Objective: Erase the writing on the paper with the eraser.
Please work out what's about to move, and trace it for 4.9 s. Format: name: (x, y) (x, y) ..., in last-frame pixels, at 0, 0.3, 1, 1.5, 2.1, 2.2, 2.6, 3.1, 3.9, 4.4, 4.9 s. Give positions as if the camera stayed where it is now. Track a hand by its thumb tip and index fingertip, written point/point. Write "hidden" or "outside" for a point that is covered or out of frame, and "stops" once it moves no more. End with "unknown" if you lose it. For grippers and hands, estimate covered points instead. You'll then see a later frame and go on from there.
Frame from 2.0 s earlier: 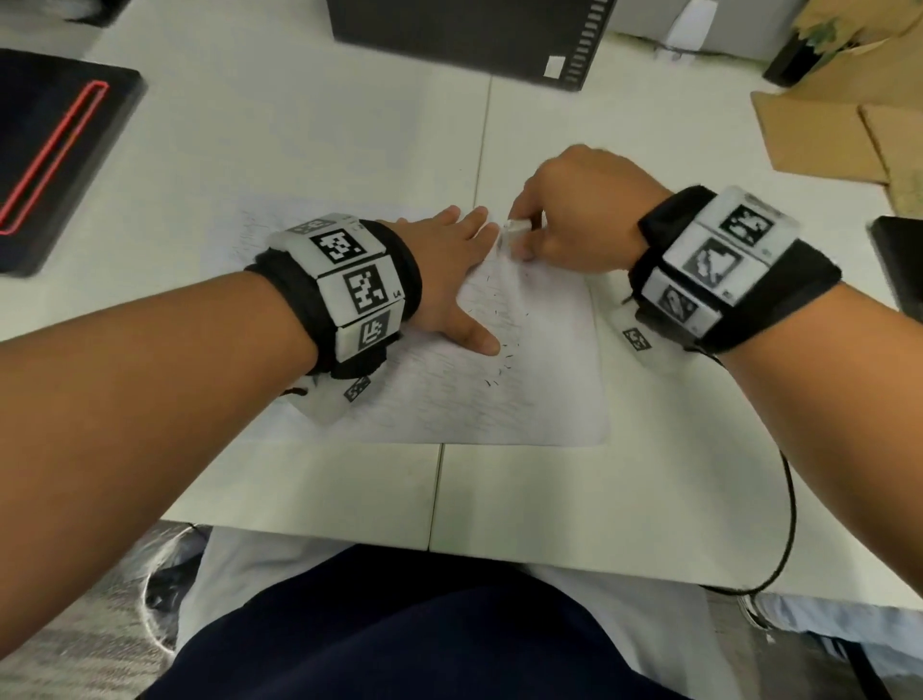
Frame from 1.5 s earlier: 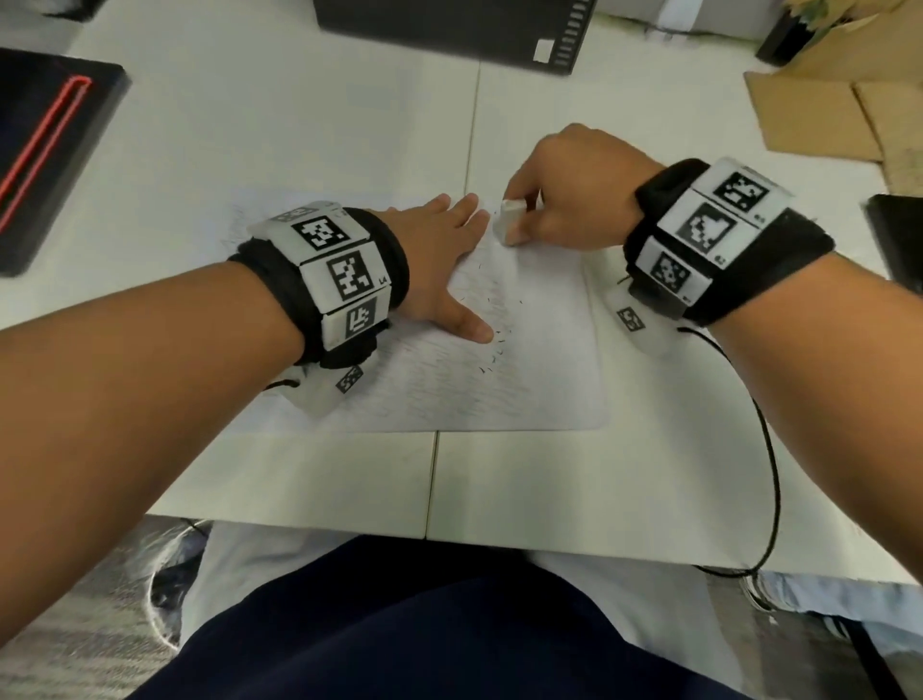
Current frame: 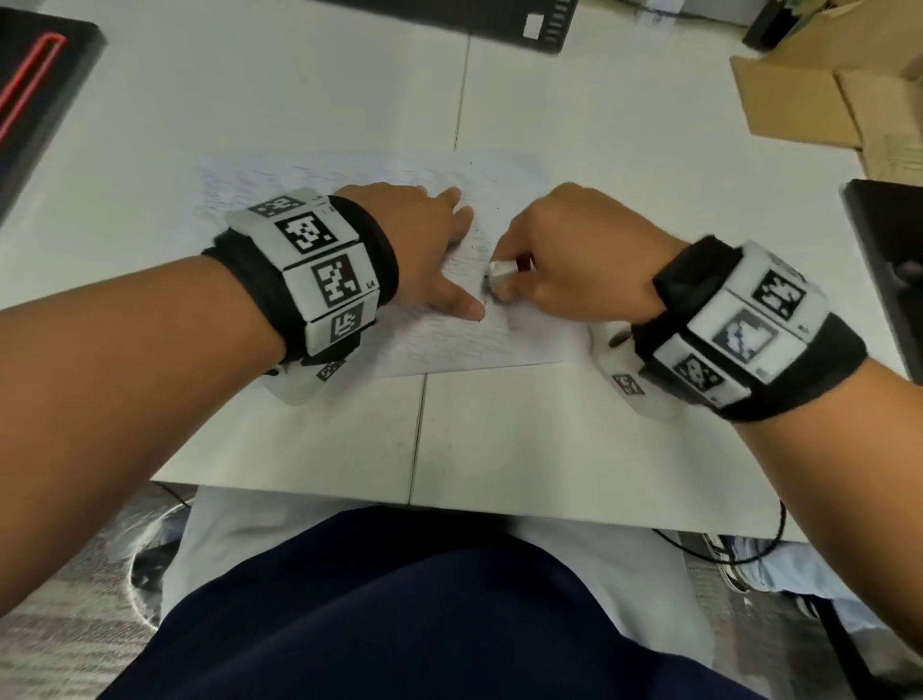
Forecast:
white eraser: (502, 276) (506, 259) (514, 261) (522, 263) (521, 250) (518, 271) (518, 268) (493, 164) (501, 212) (505, 224) (509, 247)
sheet of paper with pencil writing: (378, 263) (378, 263) (378, 263) (378, 263) (378, 263) (378, 263) (402, 261) (398, 274) stops
left hand: (485, 311)/(462, 218) (484, 315)/(466, 214) (480, 312)/(472, 206) (481, 314)/(473, 207) (483, 312)/(477, 207) (481, 308)/(477, 209) (475, 214)/(484, 183) (474, 268)/(463, 182) stops
right hand: (497, 284)/(510, 289) (499, 272)/(520, 274) (505, 274)/(505, 274) (511, 272)/(514, 273) (510, 259)/(516, 264) (514, 281)/(515, 286) (517, 280)/(508, 280) (494, 174)/(499, 176) (497, 220)/(505, 226) (503, 228)/(515, 236) (505, 252)/(505, 263)

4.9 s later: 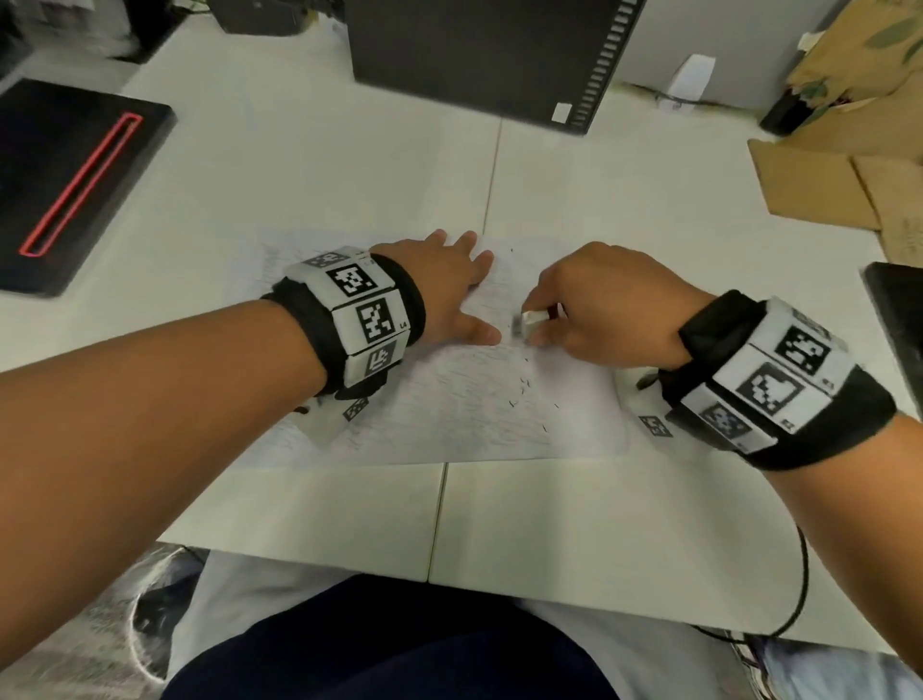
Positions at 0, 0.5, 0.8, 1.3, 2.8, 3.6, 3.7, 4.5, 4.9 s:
white eraser: (534, 322) (535, 335) (536, 295) (533, 321) (539, 398) (569, 317) (568, 284) (529, 297) (524, 290)
left hand: (500, 336)/(489, 251) (499, 334)/(485, 249) (499, 346)/(486, 250) (518, 396)/(521, 296) (516, 401)/(523, 296) (524, 345)/(500, 290) (502, 348)/(489, 265) (494, 379)/(493, 264) (495, 377)/(492, 263)
right hand: (530, 328)/(529, 336) (528, 341)/(528, 347) (529, 309)/(531, 309) (530, 326)/(530, 331) (531, 399)/(521, 405) (554, 327)/(549, 327) (551, 296)/(548, 294) (521, 302)/(523, 305) (516, 295)/(513, 292)

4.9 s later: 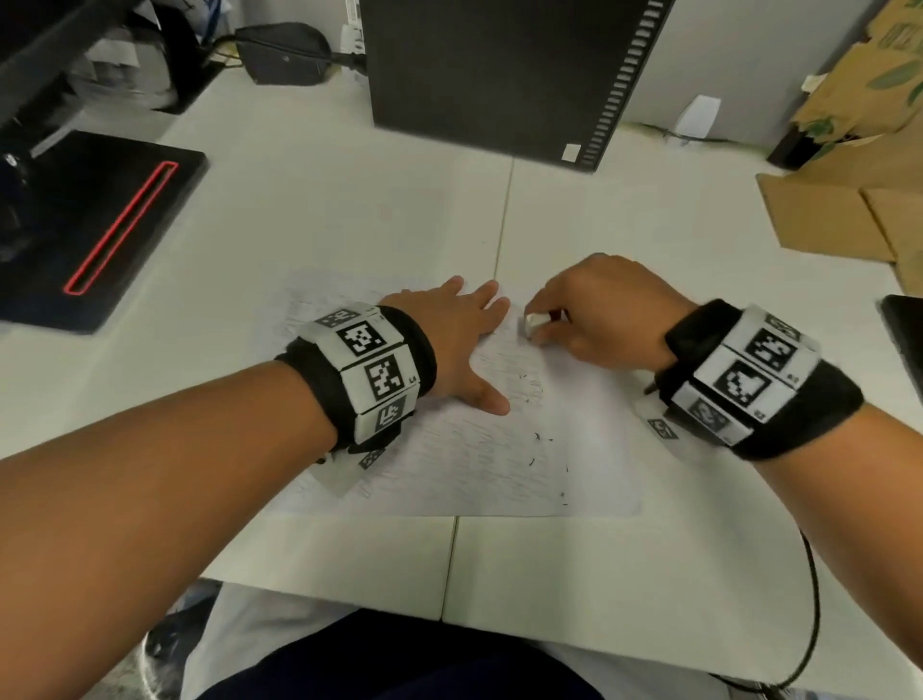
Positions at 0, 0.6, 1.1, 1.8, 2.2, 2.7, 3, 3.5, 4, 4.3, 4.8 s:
white eraser: (537, 325) (540, 352) (540, 331) (543, 343) (542, 328) (538, 315) (551, 363) (554, 401) (559, 424) (543, 340) (555, 413)
right hand: (529, 330)/(526, 326) (531, 357)/(523, 357) (533, 335)/(534, 340) (537, 348)/(537, 349) (534, 339)/(533, 342) (529, 323)/(532, 326) (547, 371)/(551, 376) (553, 407)/(545, 414) (561, 430)/(549, 435) (530, 353)/(541, 353) (551, 419)/(559, 418)

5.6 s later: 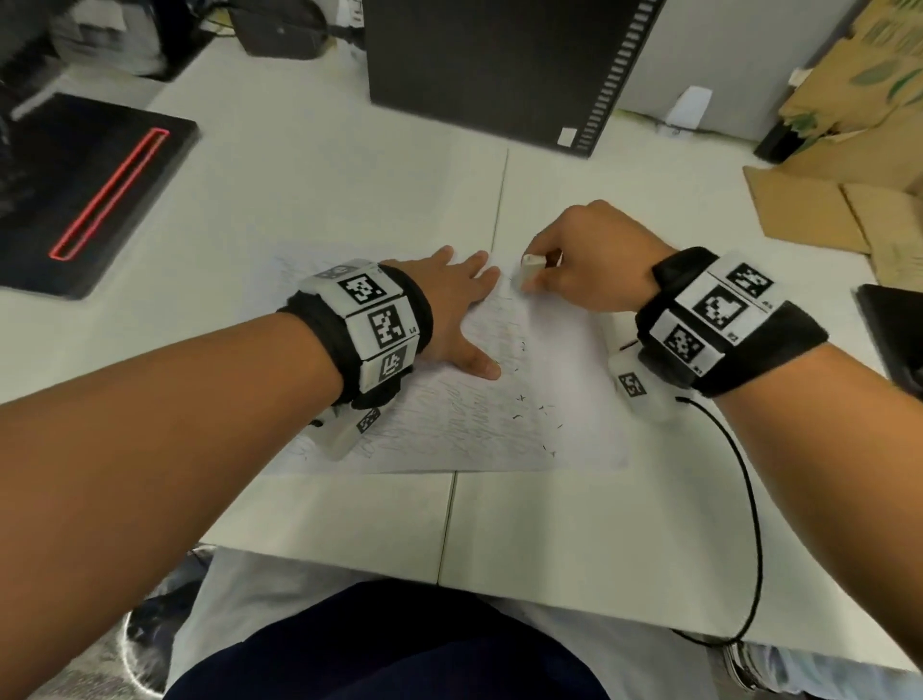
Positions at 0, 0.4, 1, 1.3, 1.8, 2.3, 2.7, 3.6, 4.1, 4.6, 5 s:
white eraser: (532, 267) (520, 288) (530, 306) (512, 251) (515, 272) (522, 288) (527, 283) (538, 363) (533, 374) (546, 389) (538, 377)
right hand: (525, 278)/(531, 286) (517, 295)/(517, 294) (521, 314)/(516, 309) (511, 260)/(522, 264) (512, 276)/(529, 278) (516, 294)/(522, 299) (516, 294)/(520, 292) (534, 370)/(532, 371) (526, 378)/(525, 382) (540, 399)/(529, 404) (532, 382)/(539, 382)

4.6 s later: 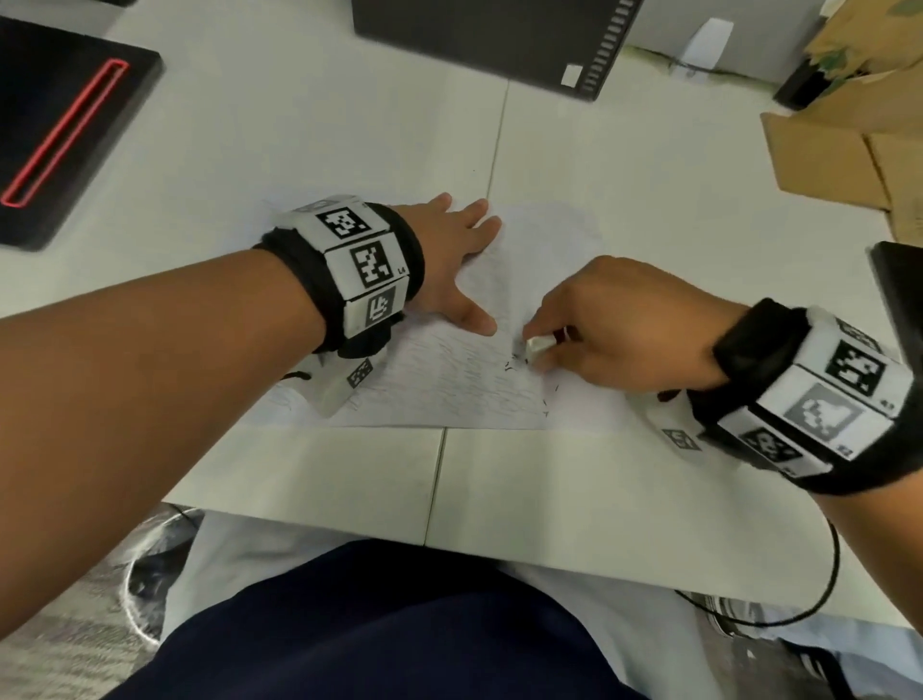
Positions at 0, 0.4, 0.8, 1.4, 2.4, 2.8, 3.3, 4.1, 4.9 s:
white eraser: (539, 348) (532, 336) (531, 300) (525, 341) (530, 319) (534, 367) (531, 242) (505, 265) (503, 228)
sheet of paper with pencil writing: (430, 312) (430, 312) (430, 312) (430, 312) (430, 312) (430, 312) (411, 339) stops
left hand: (495, 330)/(496, 215) (493, 330)/(493, 216) (496, 330)/(495, 216) (492, 328)/(493, 214) (491, 330)/(491, 214) (491, 331)/(492, 215) (480, 350)/(462, 237) (474, 357)/(479, 238) (473, 357)/(477, 237)
right hand: (533, 358)/(522, 363) (525, 341)/(533, 341) (520, 311)/(534, 314) (512, 348)/(505, 349) (519, 333)/(533, 331) (526, 384)/(510, 387) (521, 257)/(529, 262) (496, 269)/(494, 266) (495, 237)/(506, 241)

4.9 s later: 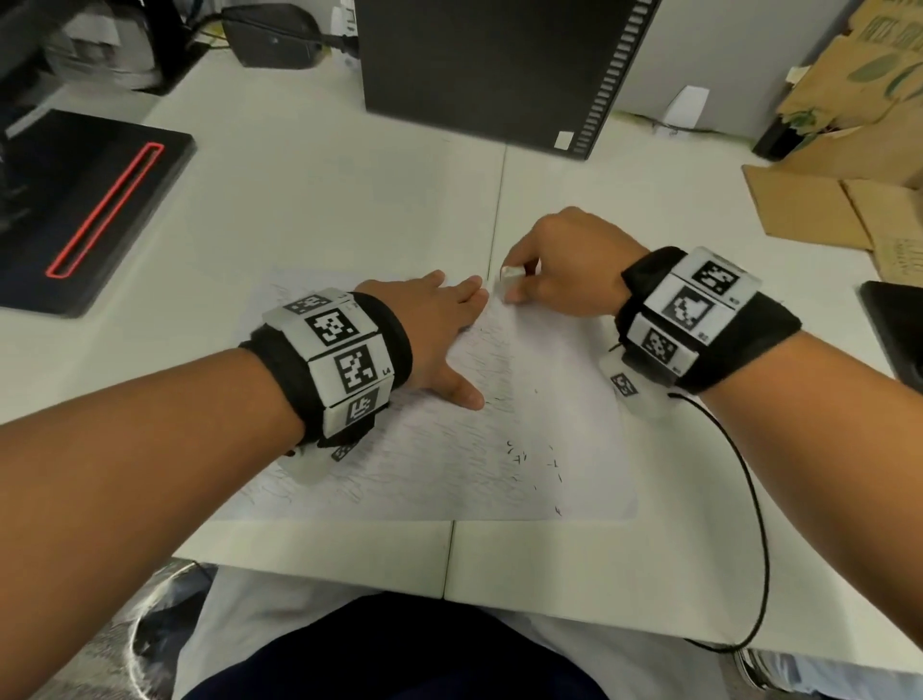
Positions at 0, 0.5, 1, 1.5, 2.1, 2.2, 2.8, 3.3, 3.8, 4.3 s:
white eraser: (509, 283) (509, 275) (509, 297) (512, 325) (518, 326) (511, 335) (514, 363) (521, 369) (530, 398) (524, 409)
left hand: (485, 406)/(485, 291) (485, 405)/(485, 288) (485, 403)/(485, 287) (485, 401)/(485, 286) (489, 398)/(484, 282) (486, 397)/(482, 281) (487, 386)/(483, 272) stops
right hand: (502, 291)/(511, 293) (502, 290)/(507, 286) (500, 312)/(509, 307) (503, 335)/(518, 337) (506, 336)/(510, 334) (504, 342)/(512, 343) (502, 366)/(508, 372) (508, 376)/(502, 376) (516, 406)/(517, 408) (510, 420)/(496, 417)

